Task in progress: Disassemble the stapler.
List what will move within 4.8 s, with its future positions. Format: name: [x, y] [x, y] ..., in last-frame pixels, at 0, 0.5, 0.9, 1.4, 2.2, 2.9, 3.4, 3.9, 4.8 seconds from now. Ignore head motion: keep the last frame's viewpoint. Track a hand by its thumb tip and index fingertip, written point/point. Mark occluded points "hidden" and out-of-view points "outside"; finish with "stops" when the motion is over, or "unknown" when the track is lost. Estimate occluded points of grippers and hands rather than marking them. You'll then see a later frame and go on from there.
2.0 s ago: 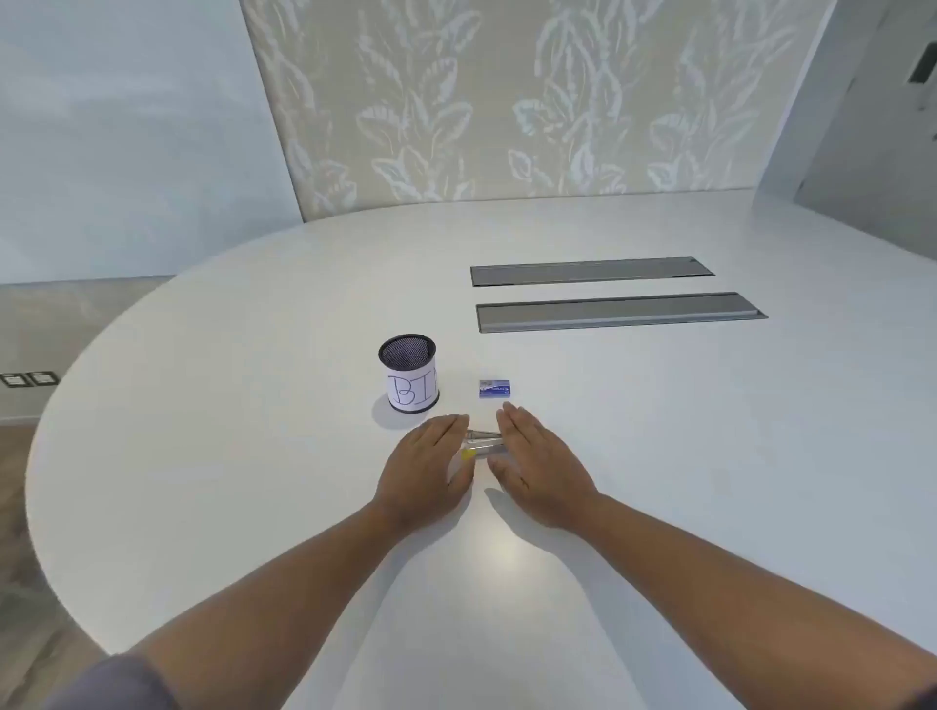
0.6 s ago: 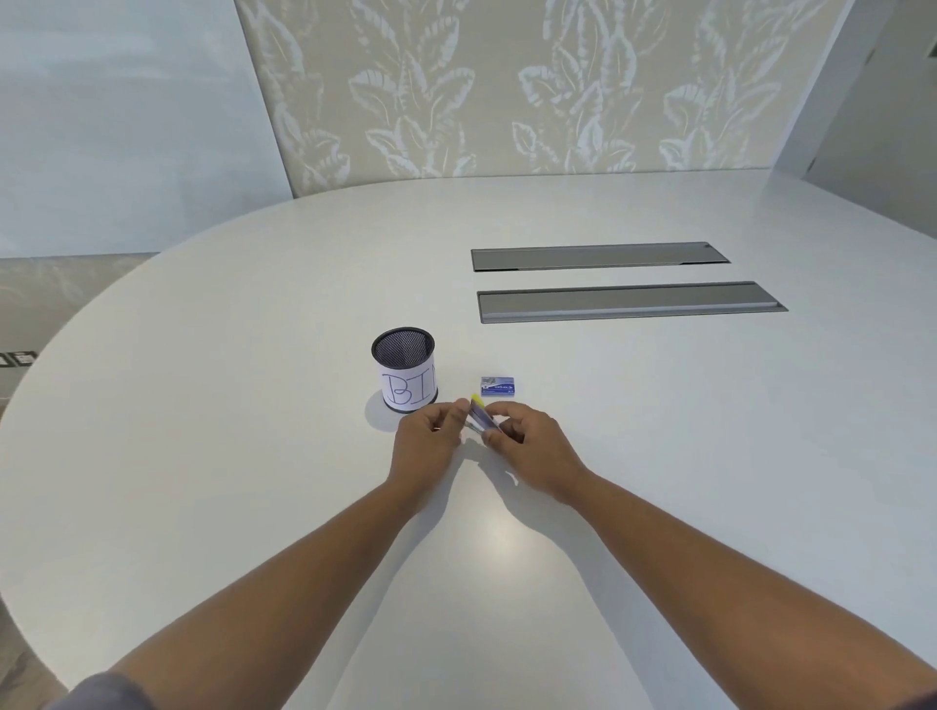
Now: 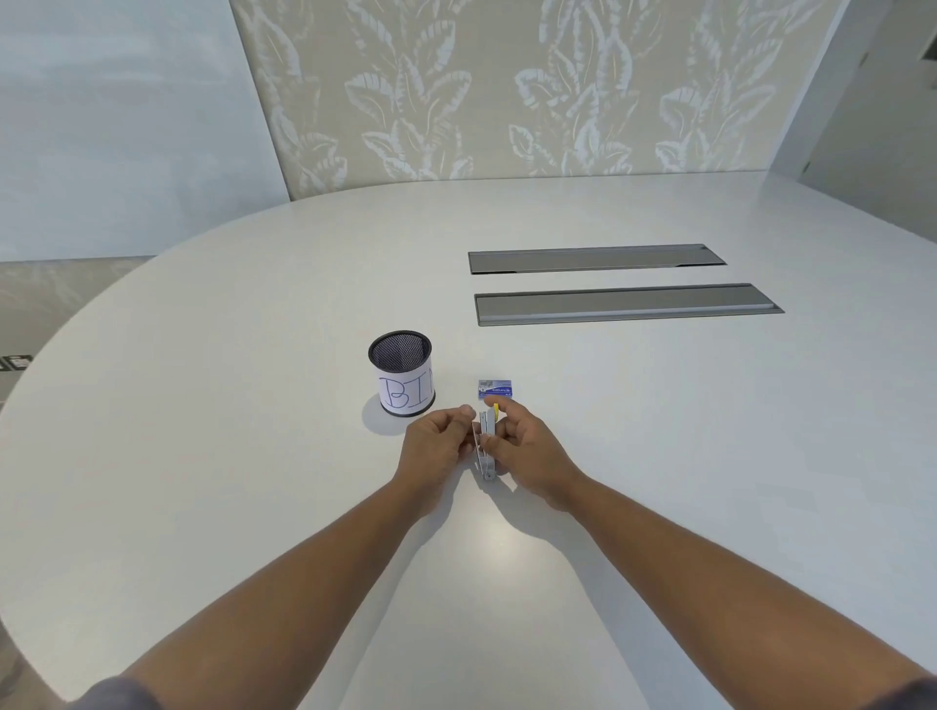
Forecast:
left hand: [468, 412]/[480, 421] [475, 418]/[495, 428] [479, 417]/[498, 424] [457, 410]/[480, 423] [458, 433]/[460, 458] [456, 435]/[457, 461] [456, 435]/[459, 458] [448, 426]/[441, 457] [458, 437]/[466, 460]
right hand: [481, 435]/[485, 398] [480, 439]/[485, 394] [480, 437]/[481, 390] [466, 440]/[462, 422] [464, 444]/[477, 425] [465, 447]/[475, 433] [465, 447]/[474, 434] [464, 443]/[482, 452] [464, 446]/[479, 417]

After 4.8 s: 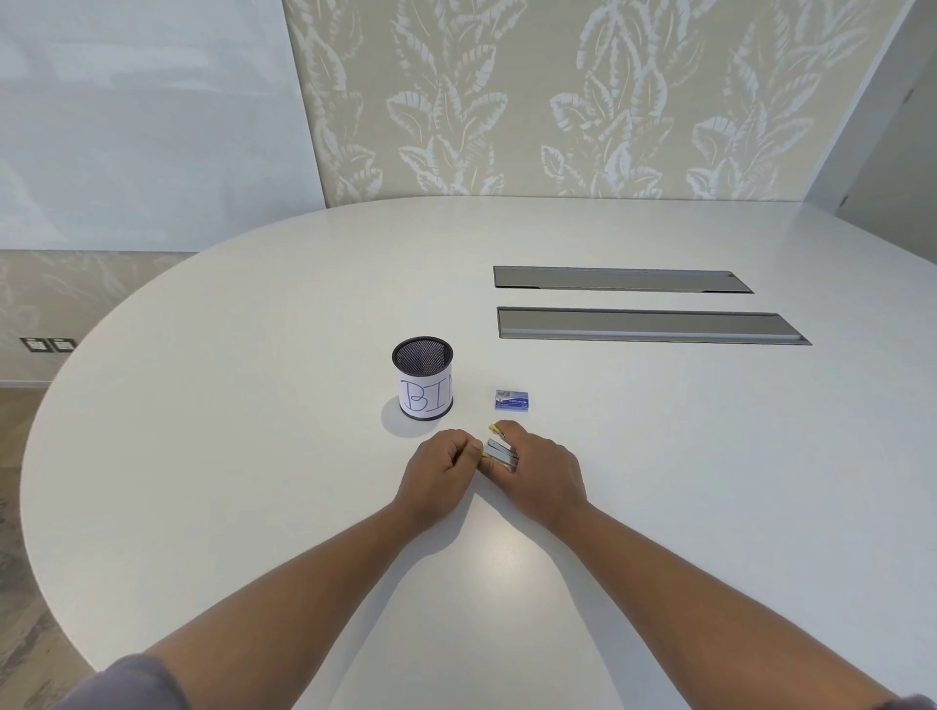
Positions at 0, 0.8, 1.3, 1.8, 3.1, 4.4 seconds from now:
left hand: [473, 443]/[479, 467] [471, 444]/[474, 467] [471, 444]/[472, 468] [471, 444]/[472, 468] [474, 424]/[466, 460] [503, 461]/[493, 462]
right hand: [478, 452]/[494, 426] [478, 453]/[499, 456] [478, 454]/[499, 457] [478, 453]/[495, 451] [487, 445]/[498, 418] [518, 411]/[508, 436]

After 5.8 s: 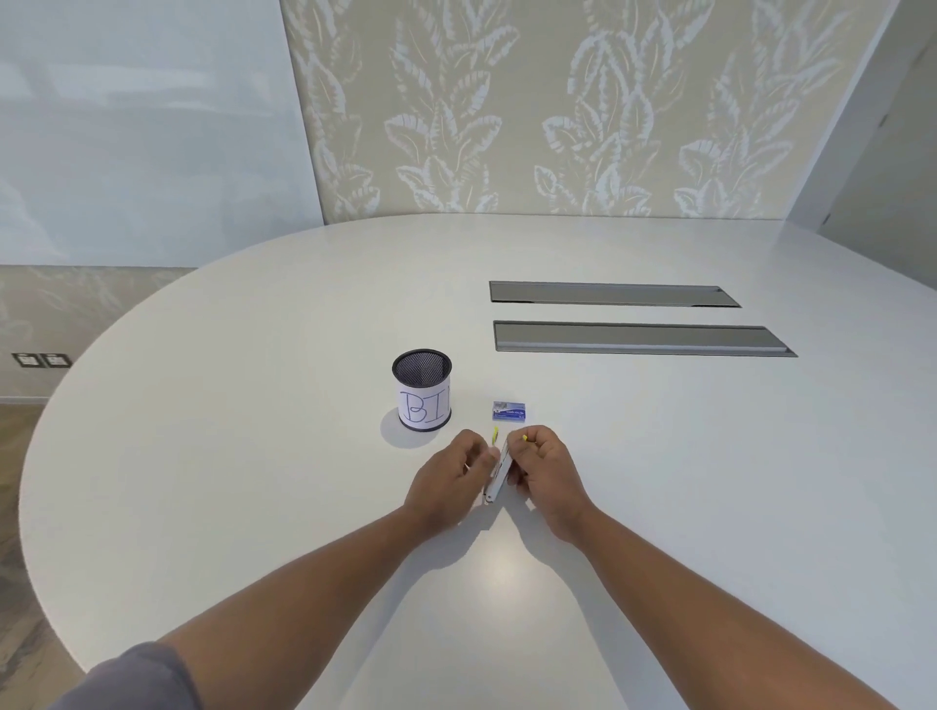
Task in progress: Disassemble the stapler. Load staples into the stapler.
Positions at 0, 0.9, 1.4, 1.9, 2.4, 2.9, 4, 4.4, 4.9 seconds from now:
silver stapler with yellow tips: [498, 471] [494, 483] [497, 475] [486, 468] [497, 480] [503, 497] [501, 490] [502, 493] [493, 505]
left hand: [494, 451]/[482, 463] [479, 438]/[475, 464] [472, 438]/[468, 460] [446, 420]/[457, 441] [450, 438]/[465, 432] [473, 446]/[485, 439] [492, 444]/[486, 457] [492, 445]/[491, 449] [476, 454]/[494, 450]
right hand: [510, 438]/[509, 446] [499, 443]/[503, 467] [514, 442]/[514, 463] [505, 464]/[519, 461] [509, 501]/[499, 463] [498, 484]/[497, 470] [502, 466]/[510, 481] [500, 464]/[511, 483] [498, 479]/[492, 454]

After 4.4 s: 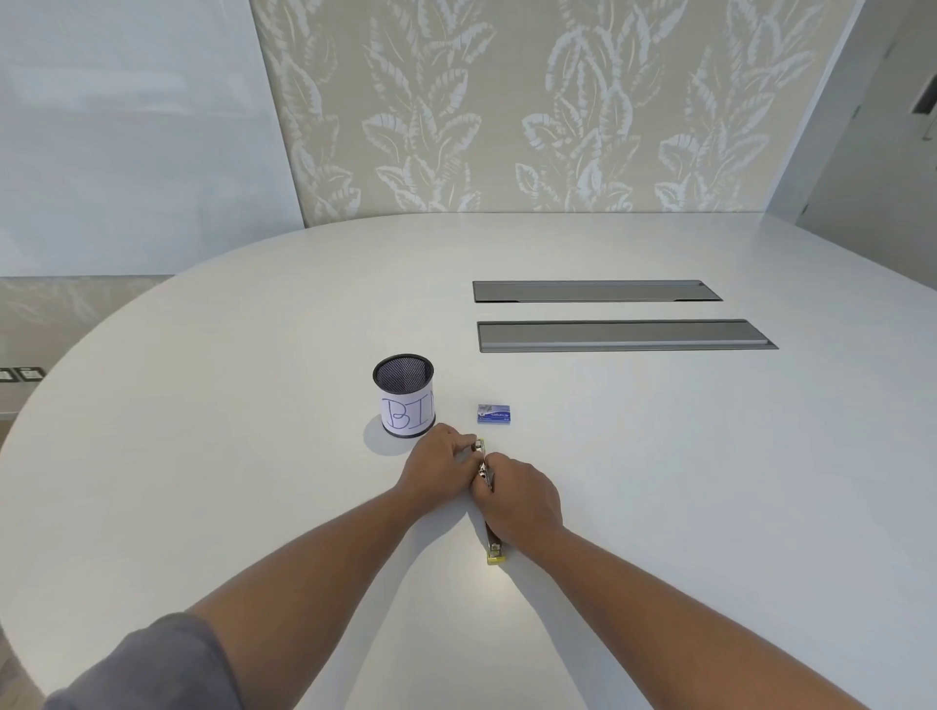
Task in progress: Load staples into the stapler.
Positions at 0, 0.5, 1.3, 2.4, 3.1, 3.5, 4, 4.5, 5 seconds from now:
right hand: [485, 469]/[497, 487] [484, 484]/[477, 459] [485, 482]/[477, 468] [491, 466]/[479, 463] [493, 463]/[482, 466] [497, 479]/[478, 481] [487, 468]/[478, 479] [493, 481]/[483, 487] [489, 475]/[482, 475]

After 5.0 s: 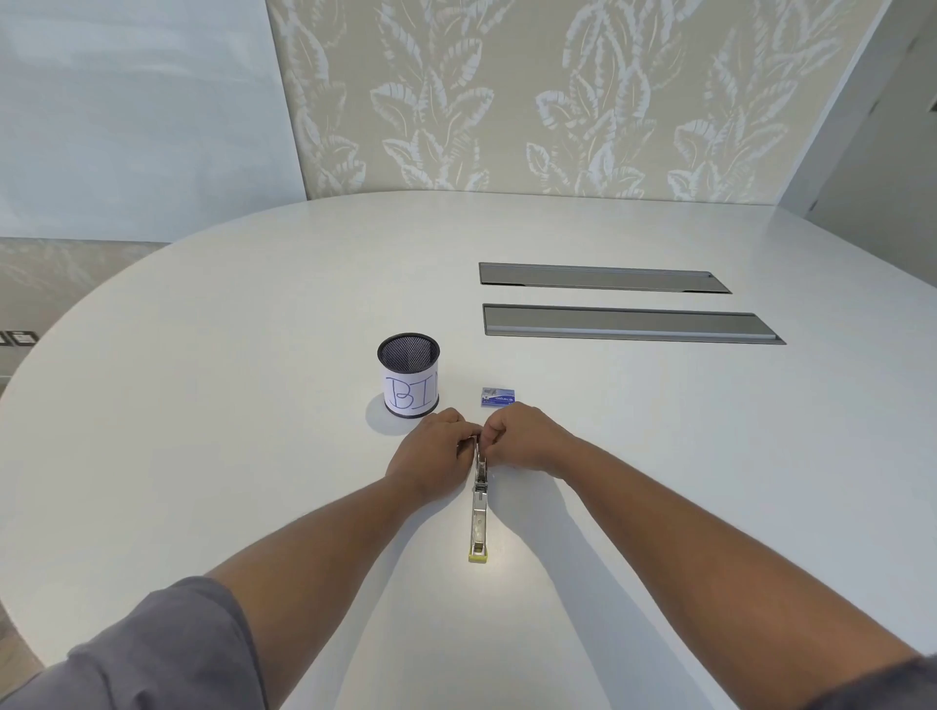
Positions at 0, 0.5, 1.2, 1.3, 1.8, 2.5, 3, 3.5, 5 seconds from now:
left hand: [467, 442]/[489, 436] [467, 441]/[488, 435] [475, 442]/[485, 419] [477, 444]/[484, 424] [476, 446]/[480, 441] [472, 434]/[473, 438] [394, 357]/[394, 355] [470, 354]/[471, 358] [506, 403]/[499, 398]
right hand: [492, 459]/[486, 459] [497, 457]/[493, 453] [490, 438]/[491, 444] [489, 439]/[490, 447] [483, 439]/[485, 449] [491, 441]/[491, 438] [492, 441]/[490, 437] [491, 439]/[490, 437] [514, 404]/[514, 394]

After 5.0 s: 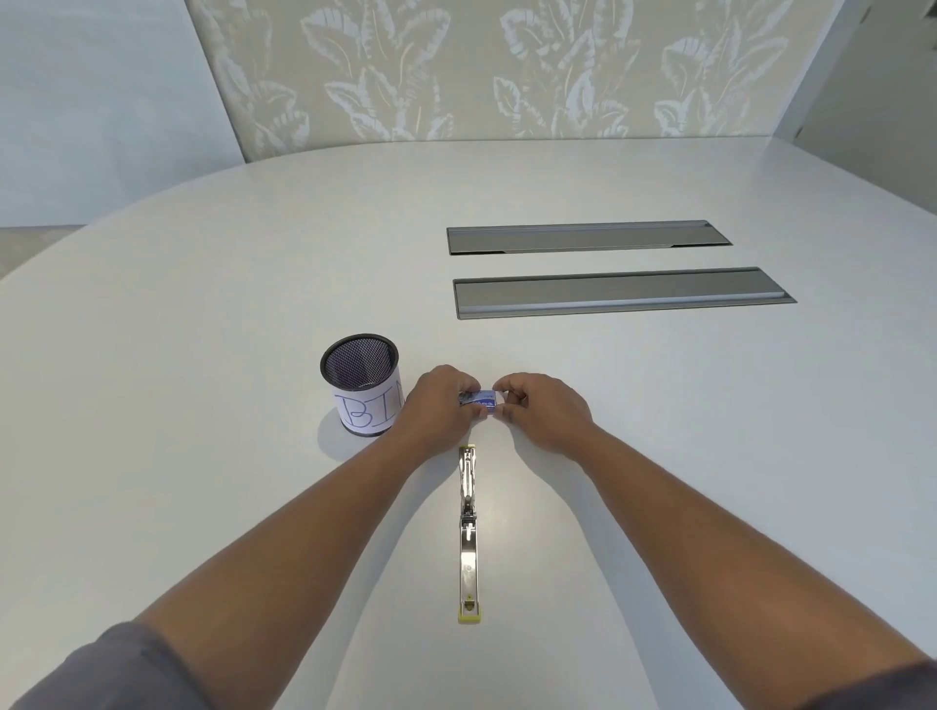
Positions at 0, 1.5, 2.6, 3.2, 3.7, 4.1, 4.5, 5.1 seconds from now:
left hand: [485, 407]/[477, 401] [483, 409]/[478, 394] [485, 409]/[478, 393] [483, 410]/[478, 396] [482, 409]/[480, 392] [483, 411]/[481, 392] [484, 412]/[475, 376] [470, 409]/[468, 383]
right hand: [496, 406]/[494, 393] [501, 396]/[502, 392] [495, 425]/[494, 422] [508, 411]/[502, 397] stops

